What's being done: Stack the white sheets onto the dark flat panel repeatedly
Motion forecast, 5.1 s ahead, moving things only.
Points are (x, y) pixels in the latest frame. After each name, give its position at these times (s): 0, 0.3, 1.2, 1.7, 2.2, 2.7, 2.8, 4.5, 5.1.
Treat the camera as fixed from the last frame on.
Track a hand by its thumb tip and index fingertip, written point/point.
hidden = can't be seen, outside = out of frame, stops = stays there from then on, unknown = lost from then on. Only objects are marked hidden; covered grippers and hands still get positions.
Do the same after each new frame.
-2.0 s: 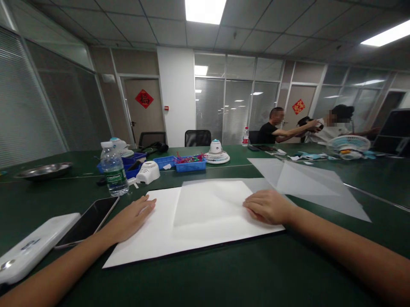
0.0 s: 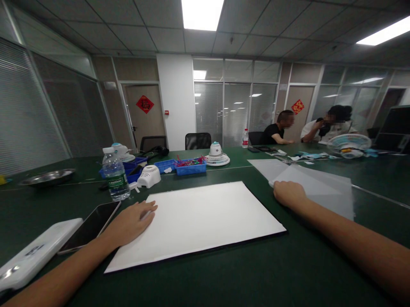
translucent white sheet: (313, 188) (285, 173) (197, 217) (197, 220) (197, 220) (197, 220) (197, 220) hidden hidden
translucent white sheet: (286, 176) (286, 176) (286, 176) (286, 176) (286, 177) (235, 161) (225, 180) (190, 226) (197, 219)
left hand: (156, 214)/(158, 206) (154, 214)/(157, 206) (145, 197)/(148, 196) (146, 206)/(146, 201) (144, 209)/(147, 208) (144, 212)/(150, 206) (144, 213)/(151, 206) (148, 210)/(148, 200) (150, 210)/(148, 200)
right hand: (276, 188)/(279, 191) (264, 186)/(262, 183) (259, 204)/(254, 208) (266, 181)/(266, 179) (277, 189)/(279, 190) (259, 195)/(248, 190) (256, 205)/(245, 202) (260, 212)/(264, 214) (263, 224)/(267, 217)

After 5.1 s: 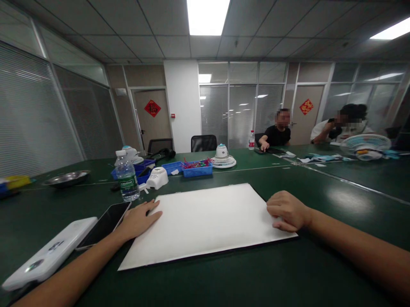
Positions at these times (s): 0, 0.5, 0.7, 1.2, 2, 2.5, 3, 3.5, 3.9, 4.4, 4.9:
dark flat panel: (208, 223) (208, 223) (208, 223) (208, 213) (216, 196) (215, 197) (228, 193) (282, 182) (287, 177) (277, 179) (219, 210)
translucent white sheet: (206, 221) (207, 221) (207, 221) (208, 211) (214, 190) (213, 192) (221, 189) (265, 157) (266, 155) (275, 165) (295, 187)
left hand: (161, 211)/(158, 201) (160, 209)/(157, 202) (161, 212)/(159, 202) (161, 210)/(159, 202) (160, 207)/(166, 201) (158, 209)/(165, 201) (160, 212)/(162, 194) (157, 216)/(159, 195) (157, 215)/(160, 202) (155, 216)/(159, 207) (136, 194)/(150, 198)
right hand: (275, 228)/(278, 221) (268, 193)/(268, 194) (263, 195)/(258, 193) (269, 199)/(262, 179) (274, 181)/(270, 178) (269, 194)/(264, 180) (265, 193)/(255, 188) (293, 173)/(297, 167) (293, 169)/(297, 168) (284, 170)/(289, 168) (258, 217)/(251, 217)

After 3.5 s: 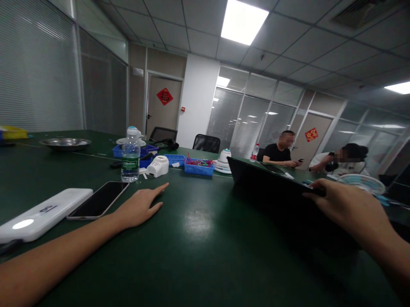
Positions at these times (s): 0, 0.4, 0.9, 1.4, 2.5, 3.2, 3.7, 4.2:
dark flat panel: (295, 200) (296, 196) (290, 196) (229, 212) (210, 226) stops
translucent white sheet: (282, 172) (280, 171) (293, 183) (322, 208) (323, 207) (252, 221) (216, 223) (211, 224)
left hand: (163, 203)/(168, 183) (162, 203)/(166, 190) (161, 203)/(163, 195) (149, 176)/(158, 184) (170, 199)/(171, 196) (170, 194)/(170, 192) (168, 202)/(168, 194) (165, 198)/(166, 193)
right hand: (308, 195)/(312, 189) (305, 191)/(308, 190) (300, 189)/(304, 189) (276, 229)/(266, 227) (287, 198)/(290, 202) (245, 244)/(243, 242) (259, 215)/(252, 201) (287, 207)/(290, 211)

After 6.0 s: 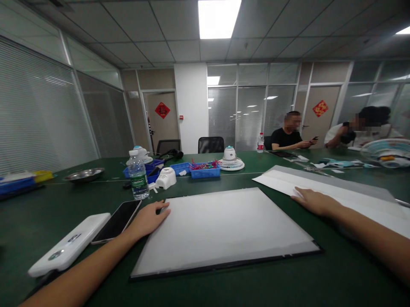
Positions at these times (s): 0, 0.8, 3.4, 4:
opaque white sheet: hidden (257, 209) (216, 227) (216, 227)
translucent white sheet: (333, 183) (333, 183) (208, 222) (214, 227)

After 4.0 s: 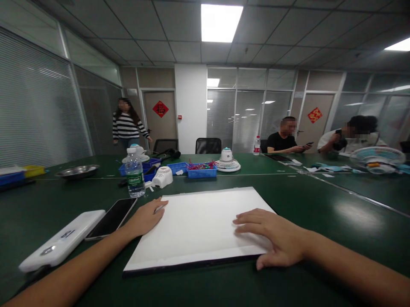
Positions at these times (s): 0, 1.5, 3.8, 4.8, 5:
dark flat panel: (211, 225) (217, 213) (276, 189) (224, 214) (225, 214)
translucent white sheet: (210, 223) (216, 209) hidden (357, 202) (356, 204)
left hand: (165, 210)/(167, 202) (166, 218)/(172, 201) unknown
right hand: (262, 270)/(238, 234) (257, 225)/(245, 220) (275, 186)/(275, 180) (316, 197)/(326, 199) (313, 197)/(316, 199)

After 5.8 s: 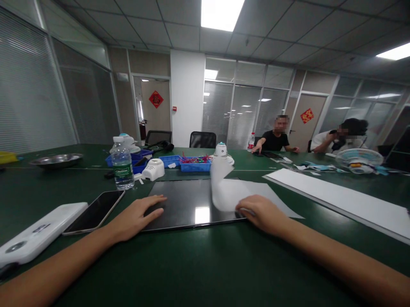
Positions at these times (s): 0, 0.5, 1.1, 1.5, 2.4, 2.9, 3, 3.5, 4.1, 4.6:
opaque white sheet: (333, 196) (333, 196) (330, 197) (322, 198) (212, 204) (204, 204) (198, 202) stops
translucent white sheet: (247, 193) (206, 201) (205, 202) (205, 202) hidden hidden hidden hidden hidden hidden
translucent white sheet: hidden hidden hidden hidden (331, 203) (331, 203) (332, 204) (332, 206) (241, 202) (213, 206)
left hand: (162, 210)/(166, 198) (162, 214)/(164, 197) (160, 208)/(161, 198) (160, 204)/(163, 198) (162, 208)/(161, 190) (151, 215)/(163, 203) (155, 213)/(163, 201) (160, 207)/(161, 203) (154, 200)/(157, 192) (160, 207)/(160, 193)
right hand: (243, 210)/(237, 210) (251, 205)/(242, 195) (302, 195)/(305, 191) (293, 194)/(297, 192) (236, 234)/(222, 229) unknown

